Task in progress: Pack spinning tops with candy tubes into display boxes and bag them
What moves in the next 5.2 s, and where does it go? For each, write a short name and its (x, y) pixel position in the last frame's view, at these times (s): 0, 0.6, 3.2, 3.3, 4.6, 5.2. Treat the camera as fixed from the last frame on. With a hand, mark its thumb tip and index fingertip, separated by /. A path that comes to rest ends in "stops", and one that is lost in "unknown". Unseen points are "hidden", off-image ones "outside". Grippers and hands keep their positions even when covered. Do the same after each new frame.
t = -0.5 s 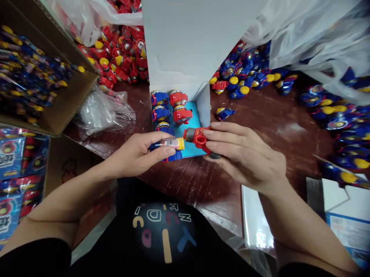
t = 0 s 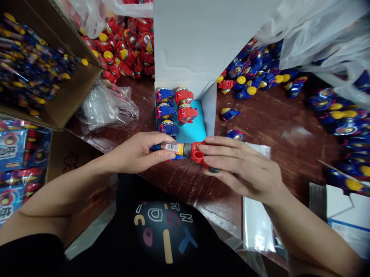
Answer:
red spinning top launcher: (200, 153) (216, 146) (191, 130) stops
red spinning top launcher: hidden hidden (266, 106) (255, 120) (196, 155) (194, 150)
left hand: (175, 154)/(175, 151) (177, 153)/(178, 141) unknown
right hand: (208, 173)/(201, 159) (217, 163)/(227, 122) (256, 115)/(280, 79) (242, 132)/(262, 100) (196, 162)/(182, 145) (224, 87)/(227, 72)

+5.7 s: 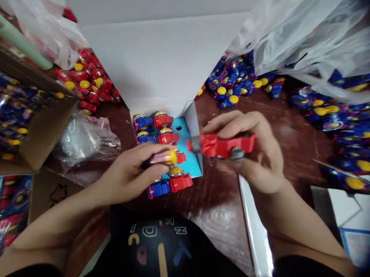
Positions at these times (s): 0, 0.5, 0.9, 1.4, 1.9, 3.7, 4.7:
red spinning top launcher: (224, 146) (202, 168) (209, 181) (200, 165) (236, 120) (183, 119) (183, 119)
red spinning top launcher: hidden hidden hidden hidden hidden (272, 92) (204, 178)
candy tube with yellow cap: (162, 158) (170, 169) (172, 185) (170, 172) (187, 125) hidden hidden
candy tube with yellow cap: hidden hidden hidden hidden hidden (20, 109) (167, 166)
left hand: (161, 168)/(170, 152) (171, 177)/(177, 163) (177, 186)/(173, 190) (169, 176)/(174, 163) (174, 145)/(176, 119) (47, 111)/(36, 106) (168, 174)/(173, 160)
right hand: (225, 160)/(227, 140) (197, 188)/(196, 146) (203, 199)/(196, 160) (187, 181)/(193, 139) (210, 137)/(224, 100) (284, 89)/(258, 75) (199, 186)/(193, 151)

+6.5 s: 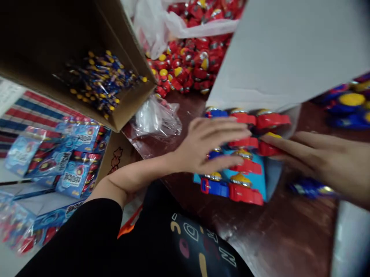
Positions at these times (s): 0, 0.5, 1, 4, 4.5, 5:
blue spinning top launcher: (311, 189) (315, 181) outside (274, 170) stops

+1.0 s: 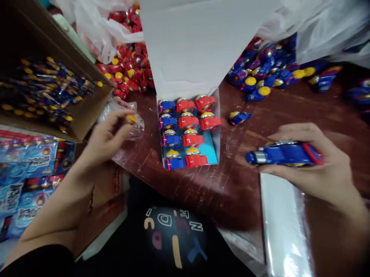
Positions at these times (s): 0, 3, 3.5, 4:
blue spinning top launcher: (284, 155) (213, 140) stops
blue spinning top launcher: (239, 118) hidden hidden (259, 221)

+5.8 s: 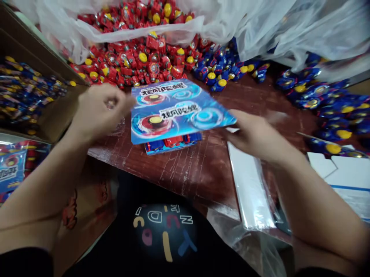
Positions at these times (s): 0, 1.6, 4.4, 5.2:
red spinning top launcher: (173, 142) (173, 142) (173, 142) (177, 223)
blue spinning top launcher: (192, 138) (192, 138) (192, 138) (203, 228)
blue display box with lid: (173, 119) (165, 116) (165, 116) (184, 184)
clear plastic bag: hidden (255, 157) (157, 183) (154, 243)
stack of clear plastic bags: (250, 185) (258, 176) (287, 166) (287, 166)
right hand: (209, 130)/(203, 125) (256, 158)/(257, 164) (194, 159)/(199, 160) (214, 249)/(208, 241)

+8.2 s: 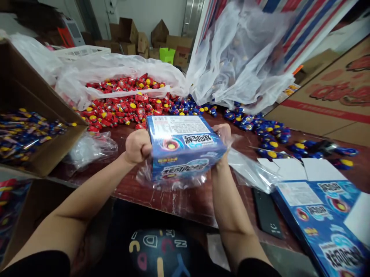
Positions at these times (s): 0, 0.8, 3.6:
blue display box with lid: (183, 148) (184, 157) hidden
clear plastic bag: (179, 168) (200, 150) hidden
right hand: (218, 125)/(211, 132) (240, 96)/(240, 94) unknown

